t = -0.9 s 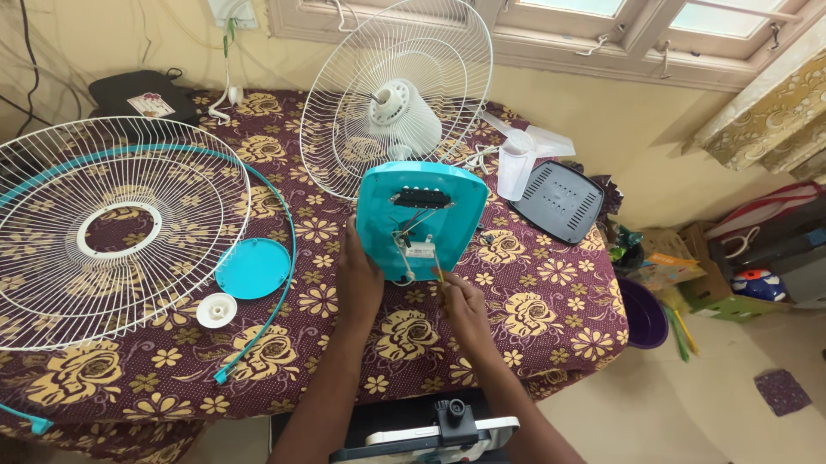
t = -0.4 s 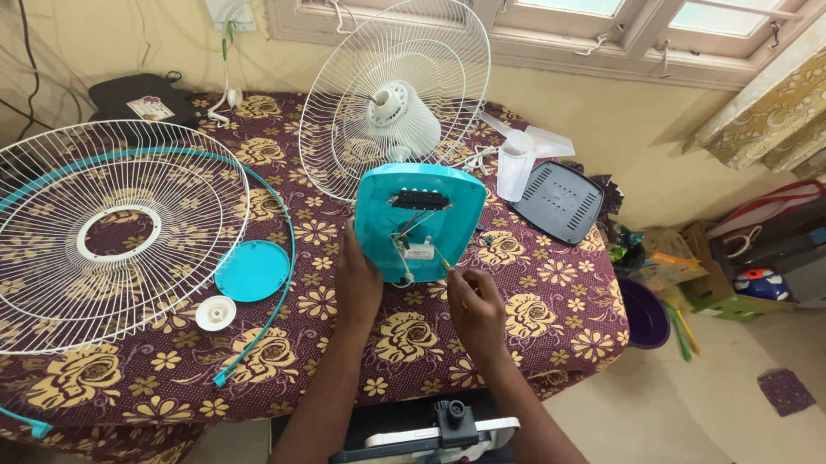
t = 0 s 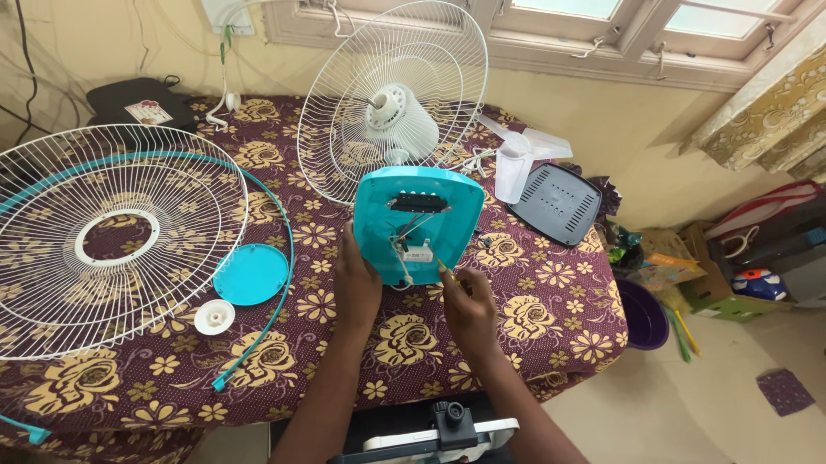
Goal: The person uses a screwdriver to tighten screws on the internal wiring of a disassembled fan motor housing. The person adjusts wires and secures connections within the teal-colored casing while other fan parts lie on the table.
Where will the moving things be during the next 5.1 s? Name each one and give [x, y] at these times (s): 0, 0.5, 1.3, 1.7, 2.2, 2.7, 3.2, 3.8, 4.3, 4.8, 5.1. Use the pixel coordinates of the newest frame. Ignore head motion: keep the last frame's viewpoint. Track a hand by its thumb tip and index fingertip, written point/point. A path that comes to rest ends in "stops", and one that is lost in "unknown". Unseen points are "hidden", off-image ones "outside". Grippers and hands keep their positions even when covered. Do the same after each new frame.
yellow-handled screwdriver: [443, 268] [443, 270] [442, 270] [440, 271] [437, 270] [437, 274] [441, 274] [439, 274] [438, 279] [435, 281] [436, 287]
right hand: [445, 283]/[442, 273] [447, 285]/[438, 270] [443, 288]/[436, 271] [435, 283]/[437, 285] [433, 283]/[431, 277] [433, 278]/[431, 273] [433, 280]/[438, 272] [430, 274]/[433, 270] [420, 280]/[426, 275] [431, 280]/[430, 268] [429, 288]/[432, 279]

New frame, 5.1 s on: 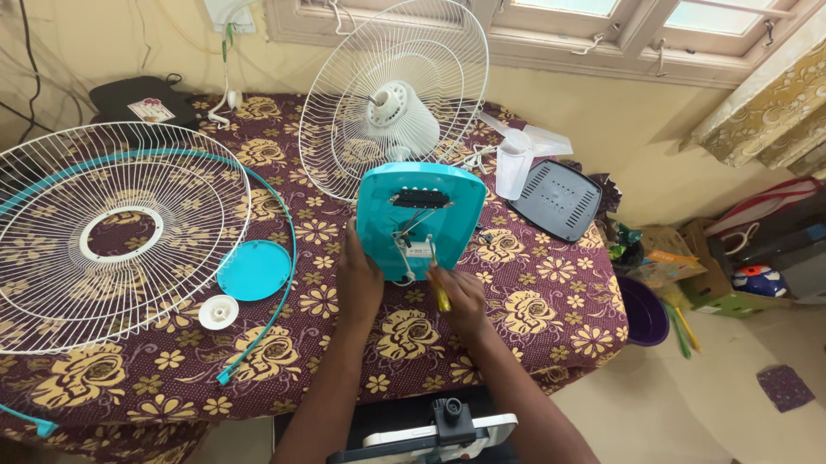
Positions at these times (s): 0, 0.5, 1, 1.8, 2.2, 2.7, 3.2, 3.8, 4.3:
yellow-handled screwdriver: [436, 277] [402, 276] [410, 290] [393, 291] [374, 293] [360, 309] [317, 320] [291, 284] [297, 281]
left hand: [366, 251]/[350, 217] [377, 241]/[346, 212] [389, 247]/[368, 224] [345, 305]/[323, 272] [352, 299]/[329, 268] [360, 316]/[341, 284] [316, 332]/[305, 306] [306, 305]/[291, 297] [316, 310]/[307, 296]
right hand: [430, 278]/[432, 269] [407, 295]/[418, 294] [404, 302]/[411, 287] [397, 308]/[407, 291] [386, 312]/[388, 296] [367, 345]/[362, 290] [360, 330]/[323, 315] [328, 338]/[321, 307] [329, 344]/[319, 298]

